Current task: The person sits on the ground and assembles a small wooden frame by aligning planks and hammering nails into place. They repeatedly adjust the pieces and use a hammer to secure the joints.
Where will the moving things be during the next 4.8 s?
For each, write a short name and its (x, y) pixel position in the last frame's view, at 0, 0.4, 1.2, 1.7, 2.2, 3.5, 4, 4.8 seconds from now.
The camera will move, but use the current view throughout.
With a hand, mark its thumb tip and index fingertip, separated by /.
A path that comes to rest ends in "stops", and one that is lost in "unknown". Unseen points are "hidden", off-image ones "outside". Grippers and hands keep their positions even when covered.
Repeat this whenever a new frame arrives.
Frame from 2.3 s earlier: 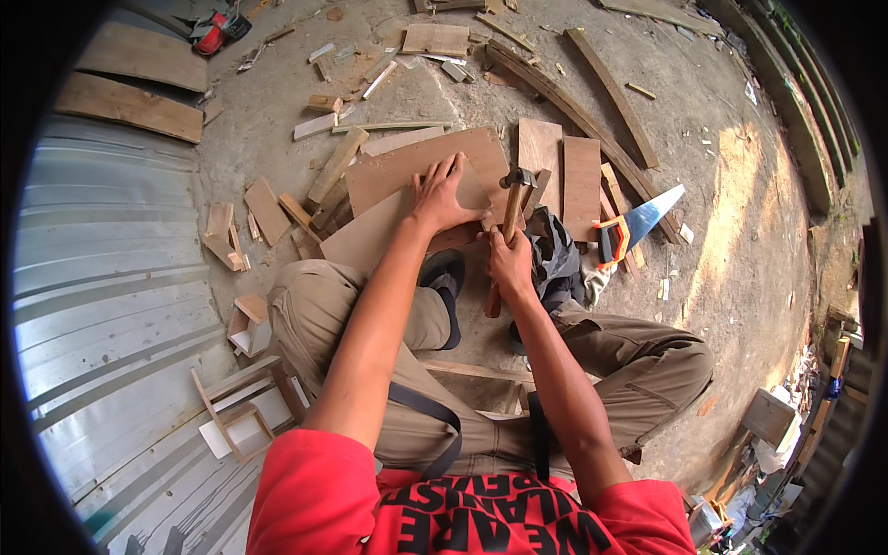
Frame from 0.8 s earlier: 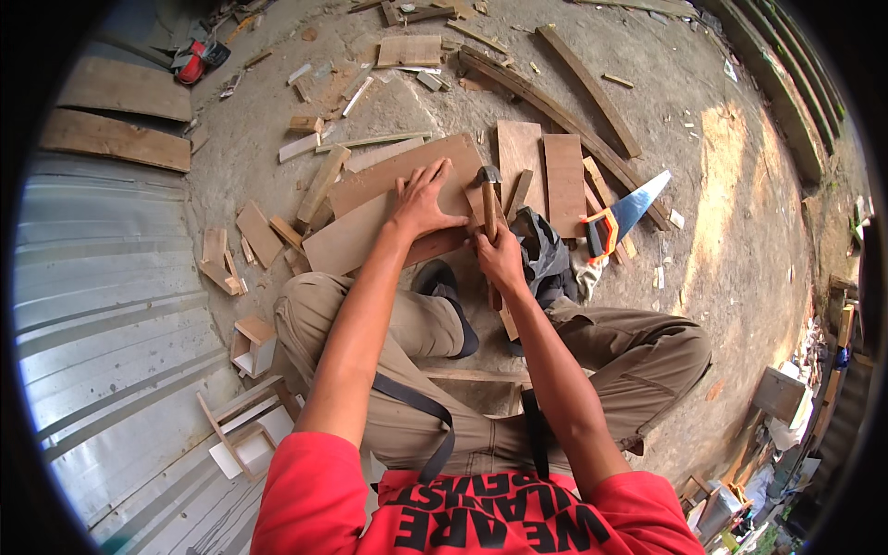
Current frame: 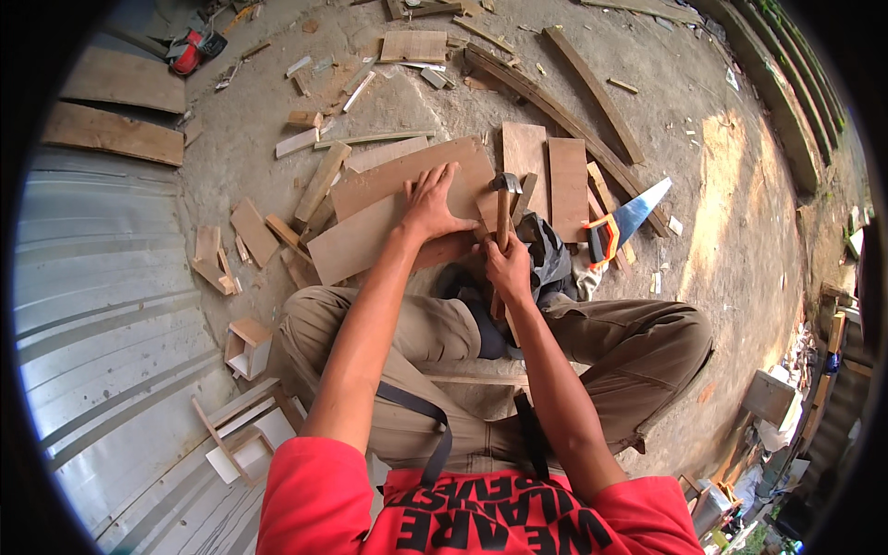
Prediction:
claw hammer with wooden handle: (502, 212) (506, 212) (458, 146) (452, 148) (450, 152) (471, 157) (485, 180) (504, 185)
left hand: (473, 229)/(452, 163) (477, 230)/(454, 164) (476, 230)/(458, 164) (480, 230)/(465, 168) (461, 188)/(460, 171) (468, 178)/(466, 173) stops
right hand: (490, 243)/(487, 243) (492, 239)/(490, 240) (468, 171)/(477, 172) (474, 171)/(480, 169) (474, 179)/(478, 172) (475, 180)/(489, 178) (486, 208)/(500, 212) (499, 219)/(512, 216)

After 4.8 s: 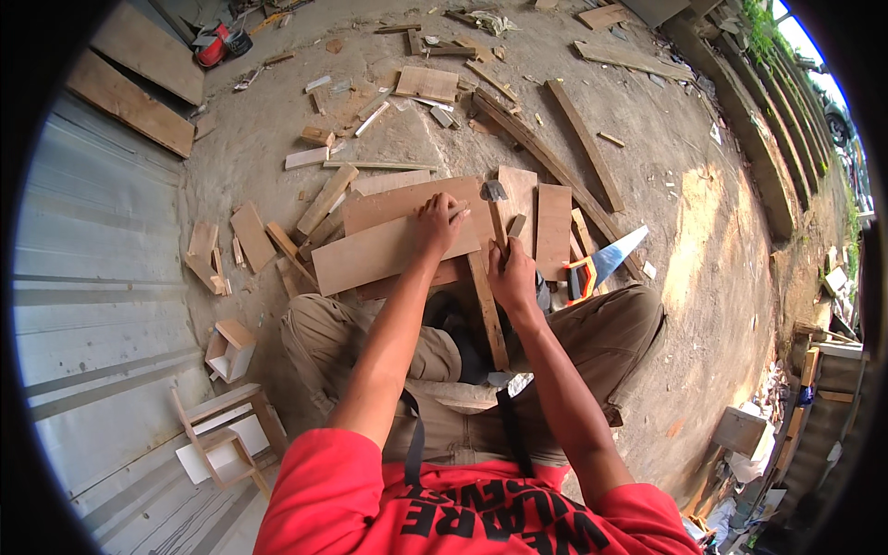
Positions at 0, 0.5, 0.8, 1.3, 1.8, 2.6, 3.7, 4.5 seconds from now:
claw hammer with wooden handle: (498, 219) (491, 251) (488, 251) (486, 251) (481, 249) (478, 248) (480, 245) (479, 219)
narrow wooden batten: (484, 294) (482, 262) (478, 264) (477, 265) (472, 262) (471, 270) (472, 267) (480, 288)
left hand: (466, 212)/(454, 206) (449, 209)/(448, 197) (452, 209)/(448, 203) (452, 208)/(452, 198) (454, 206)/(452, 196) (447, 206)/(445, 197) (445, 206)/(440, 199) (444, 200)/(435, 203)
right hand: (491, 249)/(502, 248) (465, 283)/(496, 273) (465, 282)/(495, 274) (462, 282)/(492, 271) (462, 284)/(486, 267) (462, 283)/(484, 268) (466, 277)/(486, 267) (482, 253)/(488, 243)

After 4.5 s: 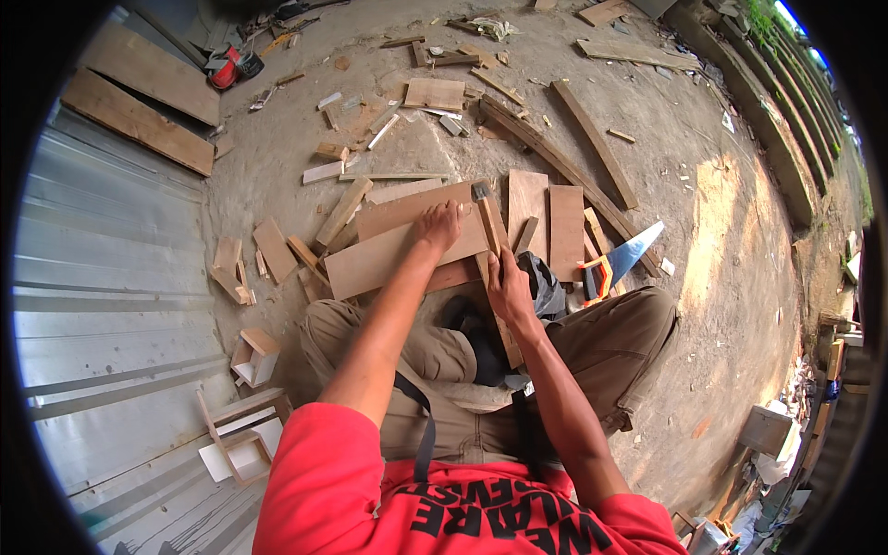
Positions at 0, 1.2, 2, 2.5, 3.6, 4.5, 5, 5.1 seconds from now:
claw hammer with wooden handle: (488, 222) (503, 241) (504, 241) (504, 236) (494, 227) (494, 223) (495, 233) (498, 226)
narrow wooden batten: (491, 289) (490, 271) stops
left hand: (459, 206)/(451, 209) (465, 207)/(452, 214) (457, 208)/(435, 217) (452, 208)/(428, 219) (456, 209)/(432, 222) stops
right hand: (492, 254)/(499, 245) (484, 284)/(513, 277) (483, 283)/(512, 271) (481, 283)/(510, 273) (499, 266)/(509, 266) stops

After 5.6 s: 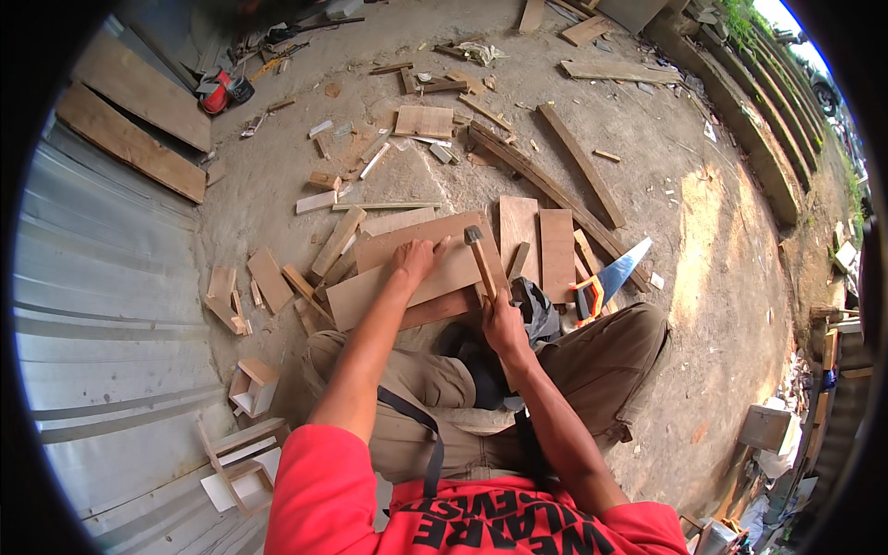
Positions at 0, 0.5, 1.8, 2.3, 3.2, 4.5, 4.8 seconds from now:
claw hammer with wooden handle: (481, 264) (499, 250) (485, 266) (542, 269) (531, 264) (495, 305) (495, 294)
light plywood plank: (405, 283) (403, 285) (406, 281) (415, 249) (409, 226) (456, 211) (444, 221)
narrow wooden batten: (484, 298) (484, 298) (484, 298) (510, 313) (508, 318) (493, 332) (507, 318)
left hand: (448, 241)/(428, 253) (444, 244)/(424, 258) (449, 239)/(427, 255) (447, 202)/(422, 220) (391, 238)/(416, 212) (396, 251)/(422, 247) (418, 282)/(426, 260)
right hand: (487, 297)/(497, 296) (492, 289)/(501, 283) (491, 299)/(501, 300) (495, 312)/(509, 305) (489, 312)/(503, 297) (505, 332)/(517, 314) (514, 321)/(526, 307)

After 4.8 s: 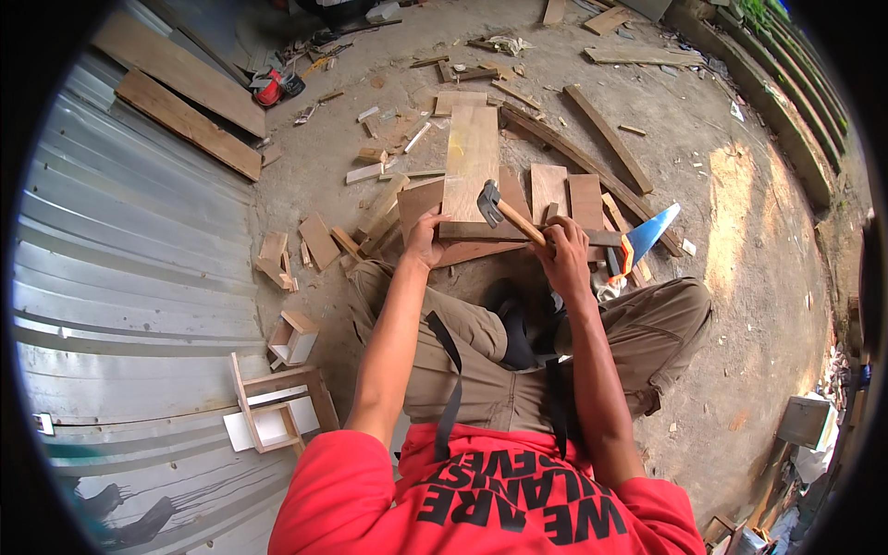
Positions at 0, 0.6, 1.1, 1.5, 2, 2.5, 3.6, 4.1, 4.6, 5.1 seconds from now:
claw hammer with wooden handle: (516, 221) (514, 243) (505, 266) (507, 269) (518, 255) (526, 241) (561, 193) (546, 198) (520, 210) (494, 222)
light plywood plank: (472, 162) (438, 201) (439, 205) (439, 205) (438, 207) (441, 207) (430, 145) (432, 160) (442, 146) (448, 156)
narrow wooden batten: (524, 234) (520, 202) (522, 203) (519, 206) (519, 206) (519, 206) (529, 177) (513, 224) (496, 240) (486, 242)
left hand: (449, 214)/(458, 199) (460, 233)/(439, 225) (481, 226)/(463, 202) (482, 226)/(463, 203) (482, 225)/(462, 202) (462, 232)/(420, 222) (459, 135)/(454, 138) (438, 165)/(439, 163) (438, 166)/(438, 156) (441, 183)/(443, 180)
right hand: (535, 247)/(546, 233) (519, 271)/(534, 270) (509, 289)/(522, 291) (510, 291)/(523, 294) (517, 282)/(529, 288) (514, 265)/(529, 277) (528, 227)/(552, 221) (518, 239)/(538, 218) (496, 250)/(519, 229) (506, 255)/(526, 243)

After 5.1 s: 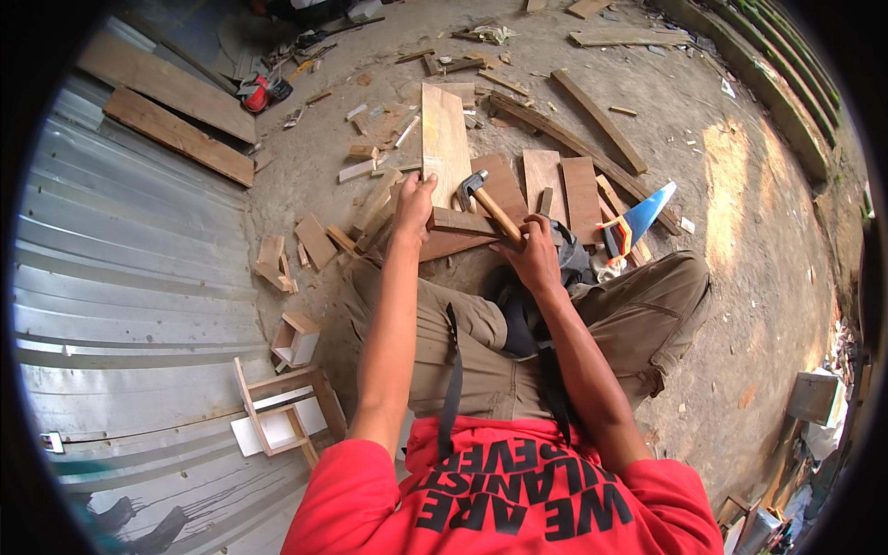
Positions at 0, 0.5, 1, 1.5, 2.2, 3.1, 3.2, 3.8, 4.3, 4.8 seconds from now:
claw hammer with wooden handle: (493, 208) (505, 199) (485, 212) (516, 193) (495, 207) (497, 209) (501, 212) (549, 211) (552, 217) (525, 233)
light plywood plank: (444, 144) (434, 86) (432, 89) (431, 87) (422, 94) (434, 90) (439, 91) (422, 120) (430, 207) (436, 214)
narrow wooden batten: (486, 228) (460, 184) (448, 184) (461, 183) (451, 184) (450, 186) (453, 186) (462, 213) (507, 187) (516, 183)
left hand: (438, 171)/(440, 168) (428, 109)/(417, 110) (414, 100)/(427, 123) (416, 105)/(430, 123) (407, 106)/(415, 126) (408, 111)/(411, 139) (410, 110)/(414, 140) (411, 199)/(412, 179) (472, 236)/(471, 238) (486, 202)/(472, 185)
right hand: (506, 240)/(526, 227) (501, 238)/(502, 235) (488, 257)/(497, 234) (501, 247)/(512, 224) (493, 250)/(499, 249) (490, 254)/(498, 253) (488, 255)/(501, 253) (524, 241)/(536, 246) (537, 244)/(547, 245) (531, 260)/(543, 265)

